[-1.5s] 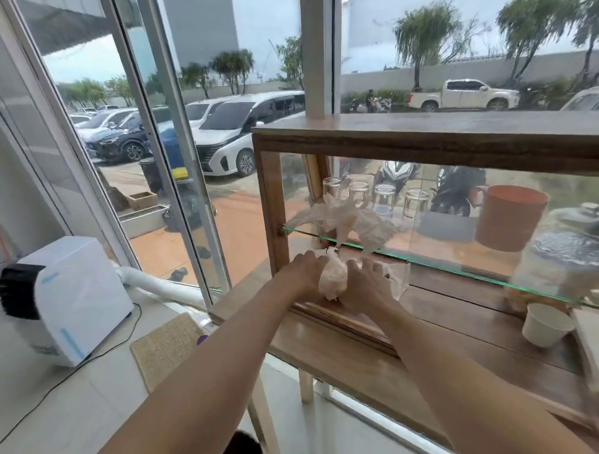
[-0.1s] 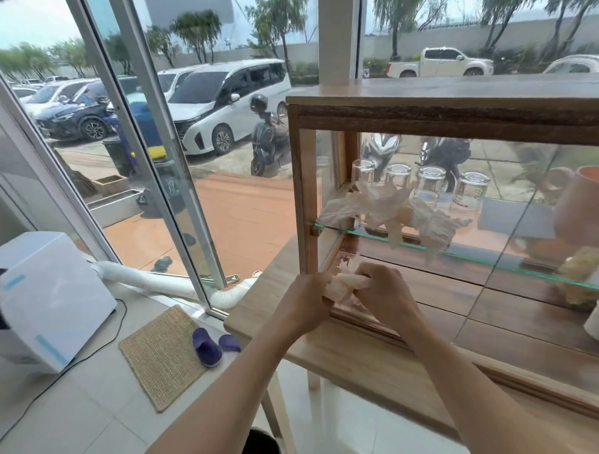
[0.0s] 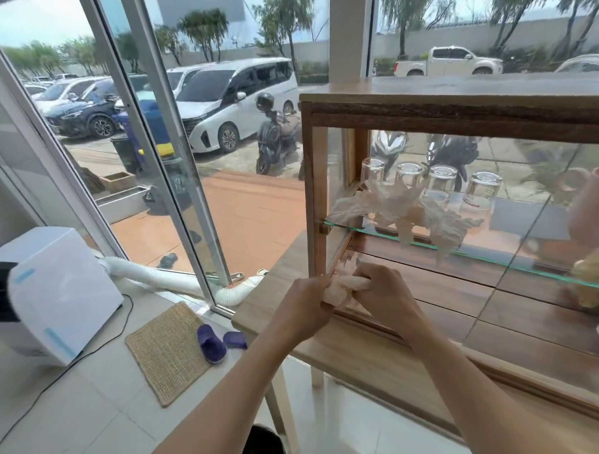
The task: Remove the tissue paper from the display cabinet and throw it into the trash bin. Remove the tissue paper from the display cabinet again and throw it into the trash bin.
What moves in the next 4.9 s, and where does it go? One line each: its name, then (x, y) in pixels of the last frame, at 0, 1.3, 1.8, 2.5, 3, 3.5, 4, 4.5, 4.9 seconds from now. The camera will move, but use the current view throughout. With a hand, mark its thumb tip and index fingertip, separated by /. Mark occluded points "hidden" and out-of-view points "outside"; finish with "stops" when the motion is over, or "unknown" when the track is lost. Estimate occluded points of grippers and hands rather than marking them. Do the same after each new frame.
crumpled tissue paper: (344, 286) (170, 396) (218, 453) outside stops
left hand: (333, 297)/(335, 296) (158, 420)/(147, 430) outside outside (180, 417)/(178, 431) (155, 284)/(158, 288) (277, 230)/(278, 220) (378, 208)/(388, 168) (374, 213)/(377, 219)
right hand: (356, 289)/(353, 291) (184, 397)/(192, 392) (228, 453)/(227, 448) outside/(243, 441) (204, 402)/(204, 403) (164, 293)/(168, 289) (303, 223)/(304, 222) (384, 215)/(416, 181) (394, 218)/(402, 200)

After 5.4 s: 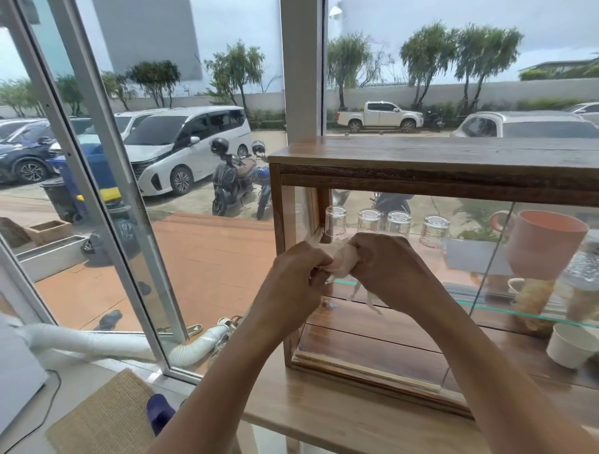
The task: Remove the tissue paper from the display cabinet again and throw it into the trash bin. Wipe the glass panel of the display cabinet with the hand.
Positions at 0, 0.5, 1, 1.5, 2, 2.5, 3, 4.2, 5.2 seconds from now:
crumpled tissue paper: (342, 261) (164, 312) (60, 429) outside outside outside outside hidden hidden
left hand: (325, 269)/(333, 266) (172, 311)/(178, 299) (68, 435)/(72, 423) outside outside outside outside (429, 287)/(417, 257) (557, 354)/(582, 256)
right hand: (350, 264)/(345, 260) (193, 318)/(199, 305) (100, 415)/(102, 412) outside outside outside outside (487, 287)/(477, 256) outside

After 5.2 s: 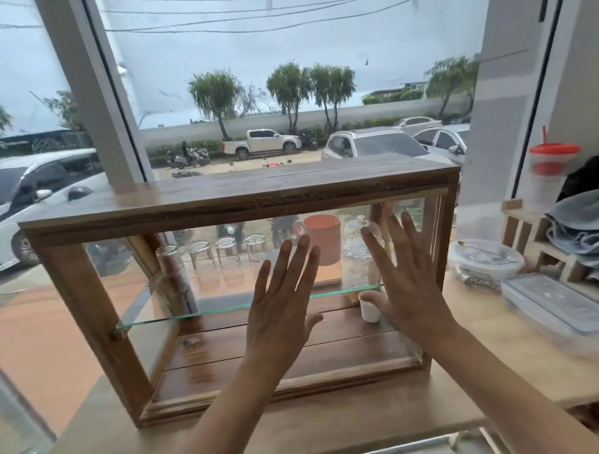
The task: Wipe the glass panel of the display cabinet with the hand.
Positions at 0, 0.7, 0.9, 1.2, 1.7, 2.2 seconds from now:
left hand: (323, 320)/(308, 247) (247, 331)/(224, 257) (233, 330)/(205, 259) (255, 328)/(228, 250) (212, 335)/(185, 261) (152, 342)/(123, 279)
right hand: (363, 294)/(369, 225) (292, 307)/(281, 243) (276, 320)/(262, 255) (287, 322)/(278, 245) (253, 324)/(238, 248) (204, 330)/(179, 257)

